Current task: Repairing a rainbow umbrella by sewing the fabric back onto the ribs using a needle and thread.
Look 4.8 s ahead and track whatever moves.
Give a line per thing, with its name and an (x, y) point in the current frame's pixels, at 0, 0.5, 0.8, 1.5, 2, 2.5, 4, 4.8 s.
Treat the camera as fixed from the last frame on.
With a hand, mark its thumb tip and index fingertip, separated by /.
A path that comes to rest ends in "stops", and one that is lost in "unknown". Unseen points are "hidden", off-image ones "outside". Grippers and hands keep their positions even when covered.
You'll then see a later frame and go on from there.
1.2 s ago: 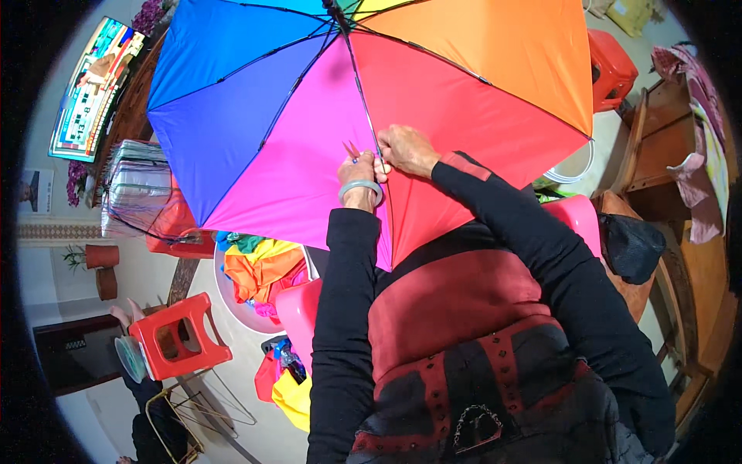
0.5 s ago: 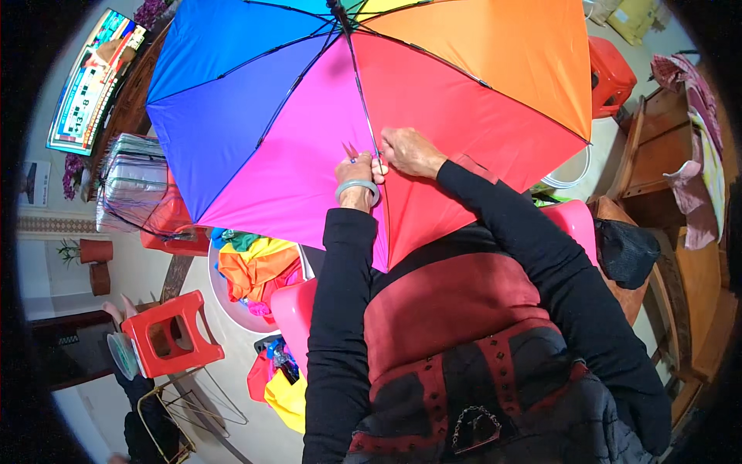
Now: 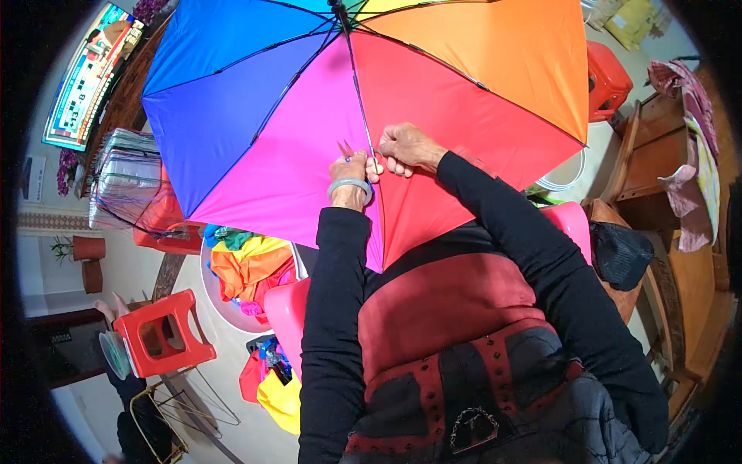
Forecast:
blue-handled thread snips: (347, 153) (344, 153) (347, 149) (353, 145) (366, 145) (327, 145) (338, 142) (339, 149)
sewing needle with thread: (378, 151) (395, 114) (479, 57) (497, 24) outside (379, 134) (409, 69) (384, 65)
left hand: (362, 151)/(367, 157) (357, 149)/(362, 153) (363, 146)/(364, 151) (360, 151)/(353, 150) (380, 145)/(375, 147) (345, 133)/(350, 139) (361, 137)/(361, 143) (351, 140)/(351, 150)
right hand: (385, 147)/(388, 154) (401, 106)/(409, 106) (485, 57)/(482, 66) (505, 23)/(497, 32) outside (394, 134)/(386, 131) (426, 58)/(424, 61) (392, 62)/(388, 65)

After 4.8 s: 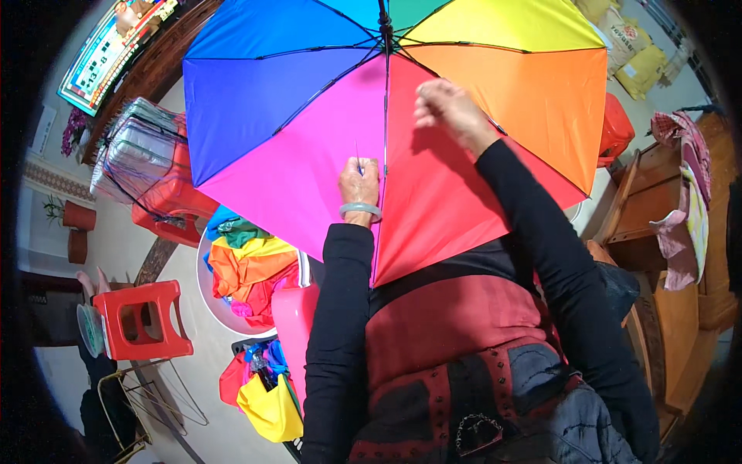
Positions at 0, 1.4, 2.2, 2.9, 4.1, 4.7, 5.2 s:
blue-handled thread snips: (359, 166) (378, 174) (383, 176) (380, 175) (516, 140) (489, 174) (414, 163)
sewing needle with thread: (419, 93) (530, 65) (500, 91) (686, 112) (594, 120) (675, 169) (502, 229)
left hand: (372, 159)/(370, 169) (376, 186)/(367, 177) (368, 180)/(368, 181) (385, 189)/(372, 185) (556, 155)/(546, 138) (522, 194)/(513, 175) (450, 175)/(441, 157)
right hand: (426, 92)/(421, 94) (542, 68)/(530, 61) (517, 88)/(499, 80) (696, 121)/(693, 110) (618, 108)/(606, 102) (680, 173)/(676, 165) (514, 229)/(517, 227)

